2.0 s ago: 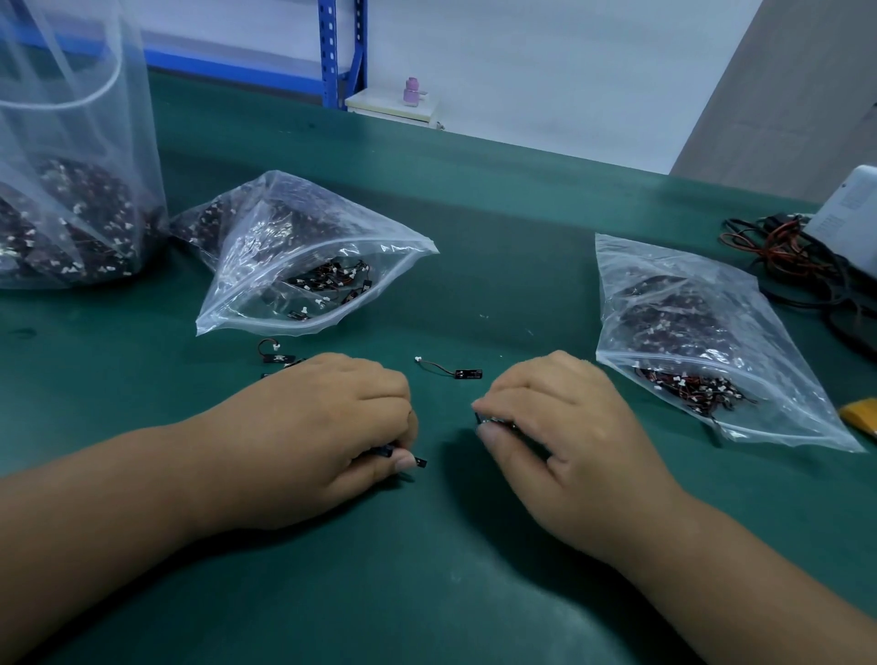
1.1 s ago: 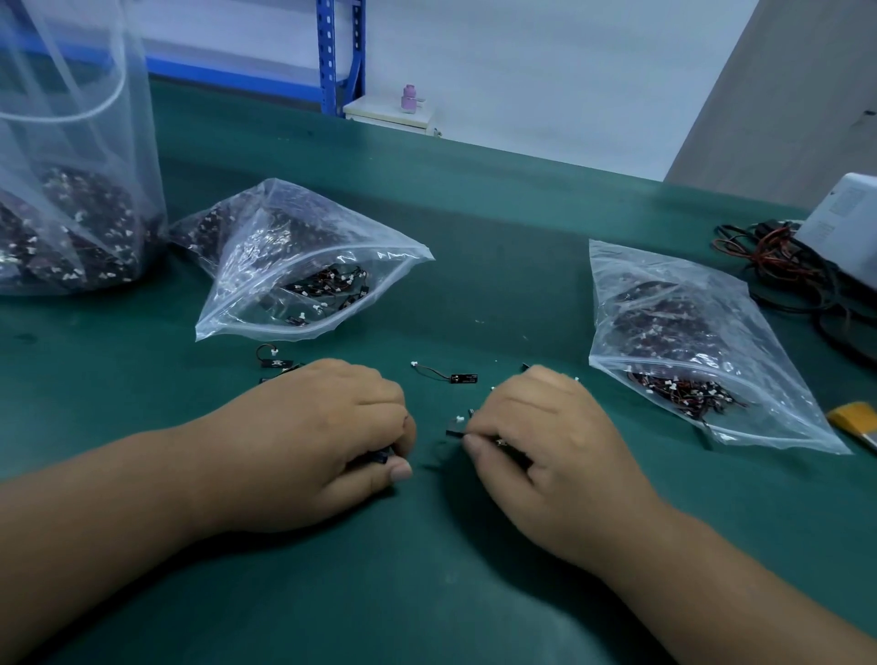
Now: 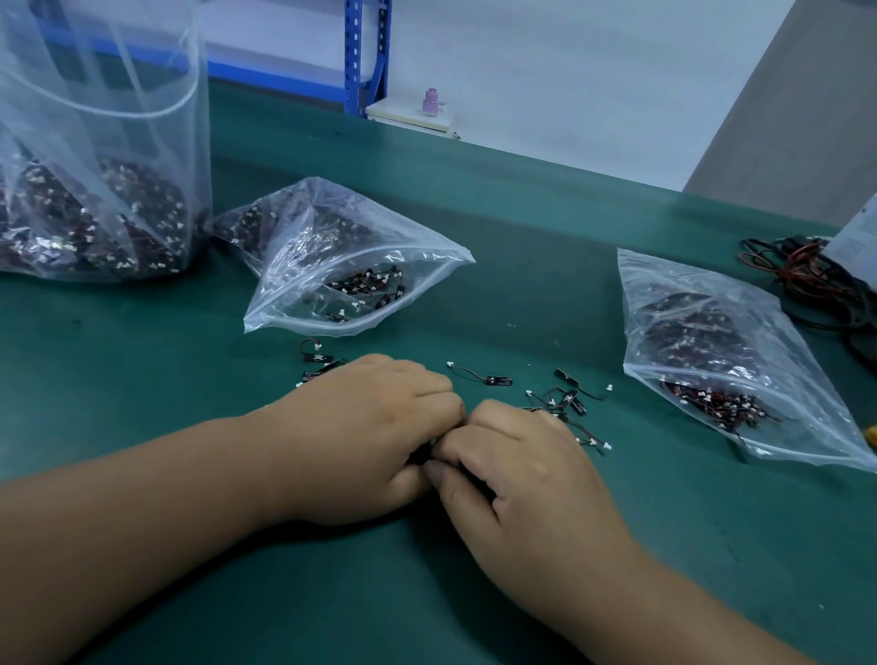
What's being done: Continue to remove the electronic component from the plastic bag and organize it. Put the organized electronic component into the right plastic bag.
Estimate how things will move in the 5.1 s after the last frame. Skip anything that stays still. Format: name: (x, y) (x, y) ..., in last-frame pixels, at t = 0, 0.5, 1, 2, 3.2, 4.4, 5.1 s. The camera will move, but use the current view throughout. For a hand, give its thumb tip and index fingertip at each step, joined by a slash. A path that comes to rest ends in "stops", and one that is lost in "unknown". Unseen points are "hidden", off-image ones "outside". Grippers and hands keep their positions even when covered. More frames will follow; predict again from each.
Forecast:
tangled bunch of wired components: (419, 454) (421, 451) (420, 452) (420, 453) (420, 455) (422, 433) (412, 405)
small pile of wired components: (566, 407) (566, 407) (566, 407) (542, 392) (732, 345) (694, 350) hidden
clear zip bag of components: (713, 359) (713, 359) (713, 359) (713, 359) (721, 316) (729, 323) (718, 327)
left hand: (436, 466)/(436, 449) (455, 461)/(433, 449) (455, 460)/(430, 450) (456, 464)/(428, 453) (463, 468)/(430, 457) (451, 450)/(443, 410) (442, 414)/(410, 399)
right hand: (433, 459)/(436, 468) (563, 423)/(559, 453) (593, 366)/(567, 371) (509, 381)/(509, 391) (737, 360)/(749, 390) (695, 358)/(718, 390) (708, 392)/(702, 398)

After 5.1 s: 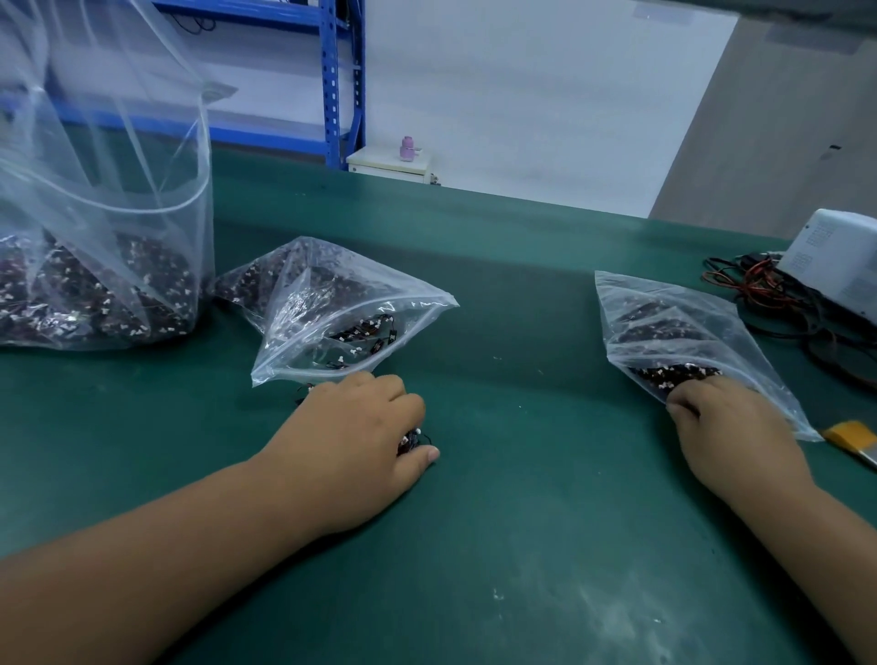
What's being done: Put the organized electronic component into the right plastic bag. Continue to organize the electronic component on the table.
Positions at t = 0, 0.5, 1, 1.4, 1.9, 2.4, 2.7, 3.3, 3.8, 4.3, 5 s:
tangled bunch of wired components: (411, 441) (438, 445) (431, 442) (425, 438) (417, 434) (428, 415) (427, 418) (427, 428) (424, 450) (431, 436) (419, 441)
small black wired component: hidden hidden hidden hidden hidden hidden hidden hidden hidden (435, 408) (475, 387)
clear zip bag of components: (678, 348) (686, 370) stops
left hand: (439, 448)/(409, 436) (439, 454)/(435, 451) (449, 435)/(435, 416) (462, 430)/(473, 391) (470, 477)/(473, 377) (438, 450)/(464, 360) (430, 449)/(460, 363) (432, 462)/(458, 369) (423, 459)/(466, 372) (429, 442)/(475, 395) (432, 441)/(438, 430)
right hand: (681, 406)/(677, 412) (632, 438)/(649, 446) (365, 515)/(418, 459) (388, 462)/(388, 456) (418, 431)/(401, 426) (404, 436)/(403, 401) (409, 413)/(405, 400) (418, 414)/(417, 385) (413, 434)/(401, 440) (430, 407)/(432, 423) (478, 386)/(480, 397)

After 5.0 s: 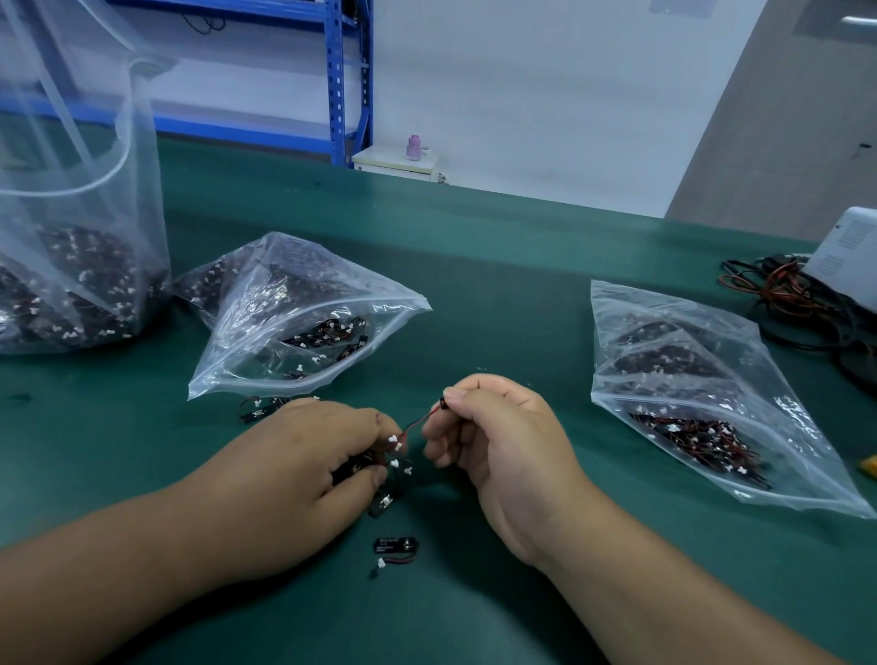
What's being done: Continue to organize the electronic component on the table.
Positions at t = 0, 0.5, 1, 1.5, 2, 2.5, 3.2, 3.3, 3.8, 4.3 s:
tangled bunch of wired components: (373, 469) (369, 474) (365, 486) (367, 482) (364, 482) (363, 482) (355, 460) (356, 459) (360, 468) (364, 463)
small black wired component: (436, 407) (469, 396) (469, 405) (447, 387) (439, 398) (471, 434) stops
left hand: (387, 469)/(398, 454) (383, 477)/(399, 476) (405, 524)/(404, 475) (394, 502)/(401, 486) (399, 500)/(397, 486) (396, 500)/(393, 489) (373, 470)/(376, 464) (374, 471)/(380, 464) (373, 486)/(385, 472) (388, 478)/(394, 469)
right hand: (441, 406)/(441, 420) (466, 383)/(475, 411) (459, 385)/(477, 408) (455, 381)/(457, 384) (453, 404)/(431, 398) (454, 400)/(437, 376) (358, 580)/(388, 533) (377, 554)/(402, 531) (482, 386)/(507, 403) (439, 402)/(450, 418)

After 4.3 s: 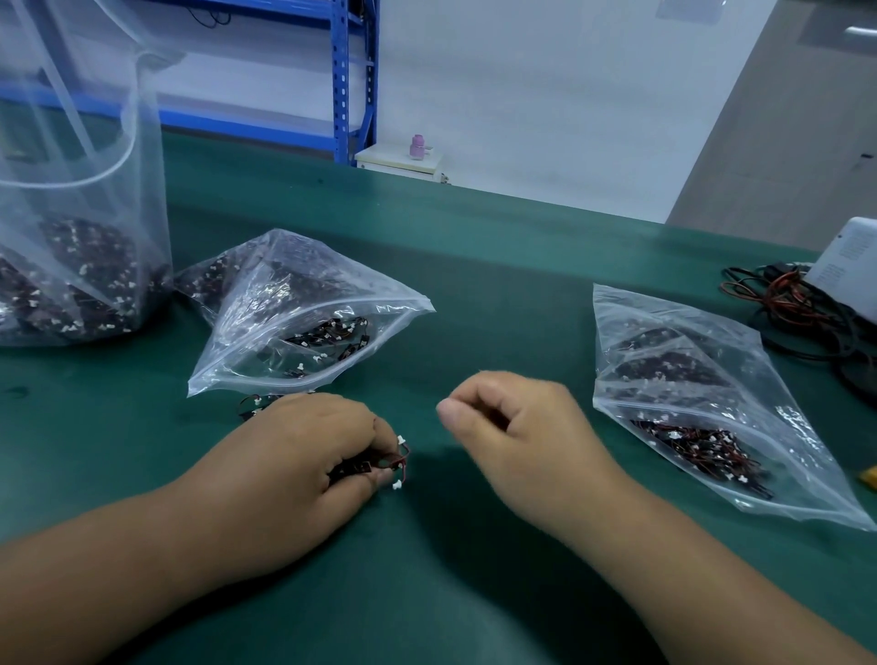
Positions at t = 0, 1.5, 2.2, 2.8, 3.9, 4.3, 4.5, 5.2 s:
small black wired component: hidden (398, 452) (401, 452) (401, 452) (429, 446) (439, 440) (475, 415) hidden
left hand: (388, 480)/(395, 471) (392, 458)/(391, 472) (392, 447)/(392, 472) (389, 463)/(400, 470) (396, 462)/(421, 449) (392, 461)/(415, 455) (390, 462)/(404, 468) (391, 465)/(405, 468)
right hand: (441, 405)/(452, 421) (510, 405)/(507, 407) (513, 432)/(497, 425) (431, 419)/(433, 442) (452, 425)/(480, 449) (462, 417)/(489, 440) (483, 405)/(506, 432) (514, 370)/(516, 375)

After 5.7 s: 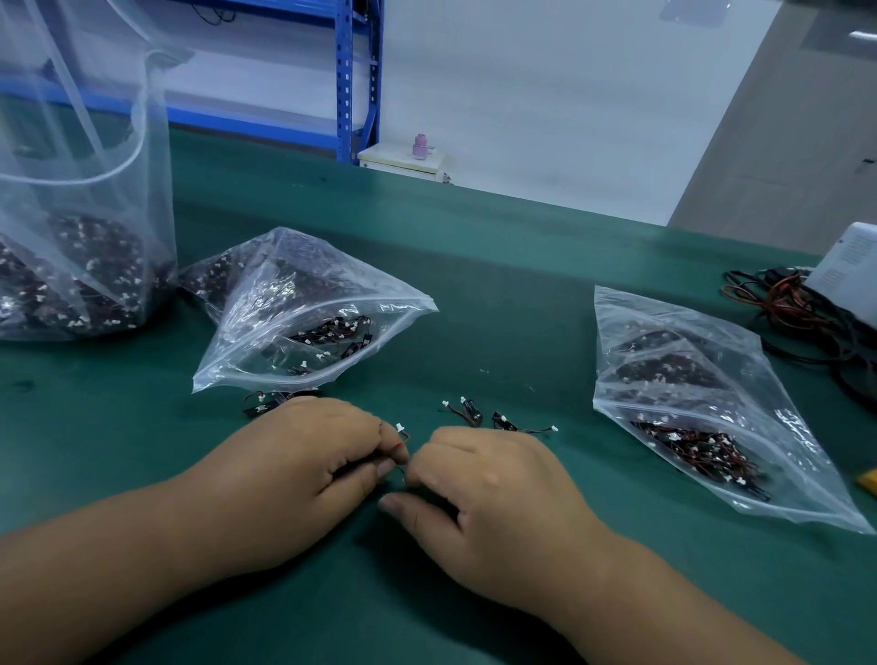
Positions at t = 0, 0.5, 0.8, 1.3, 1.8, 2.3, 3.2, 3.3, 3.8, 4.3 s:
small black wired component: (400, 469) (400, 469) (408, 463) (409, 462) (495, 367) hidden hidden hidden hidden hidden
small black wired component: hidden hidden hidden hidden (405, 438) (406, 443) (444, 373) (423, 388) (490, 358) hidden
left hand: (392, 466)/(408, 471) (395, 467)/(400, 472) (402, 469)/(414, 466) (402, 468)/(405, 475) (398, 473)/(407, 469) (402, 474)/(407, 465) (397, 473)/(398, 483) (399, 478)/(401, 481) (368, 482)/(398, 467) (379, 479)/(408, 466)
right hand: (385, 489)/(430, 494) (398, 476)/(427, 487) (433, 461)/(448, 474) (464, 445)/(483, 463) (534, 366)/(540, 393) (498, 387)/(497, 408) (472, 393)/(482, 421) (476, 387)/(485, 416) (530, 359)/(535, 382) (516, 370)/(522, 390)

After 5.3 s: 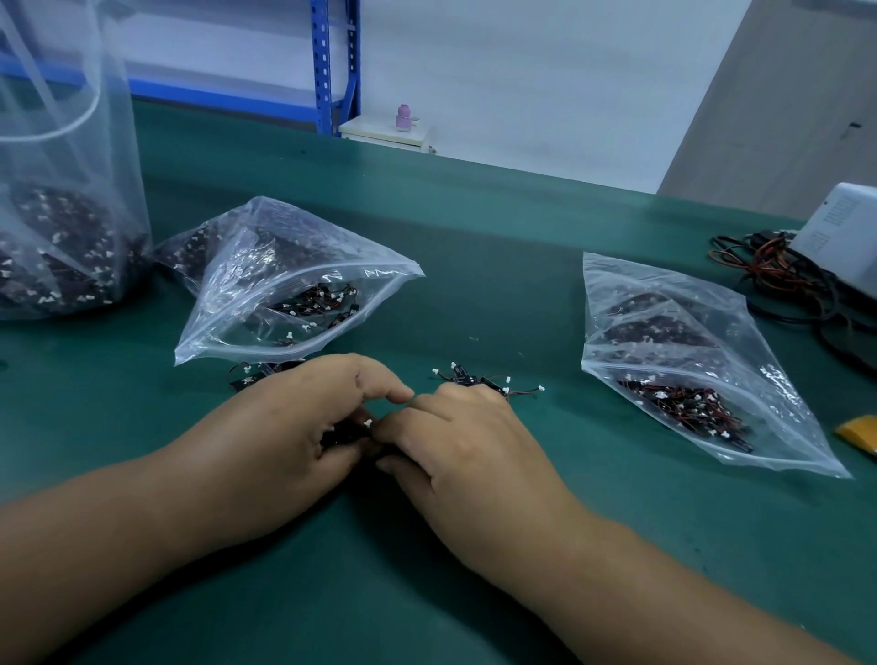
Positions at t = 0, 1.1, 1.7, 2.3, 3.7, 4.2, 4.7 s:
small black wired component: (370, 428) (434, 392) hidden hidden hidden hidden hidden
small black wired component: hidden hidden hidden (386, 425) (445, 373) stops
left hand: (385, 432)/(413, 407) (377, 436)/(398, 422) (393, 435)/(399, 438) (384, 433)/(381, 422) (393, 444)/(388, 445) (381, 432)/(388, 420) (390, 457)/(404, 382)
right hand: (385, 460)/(381, 446) (468, 381)/(452, 387) (481, 357)/(472, 347) (381, 431)/(401, 421) (468, 370)/(463, 375) (360, 473)/(371, 413) (409, 412)/(419, 429)

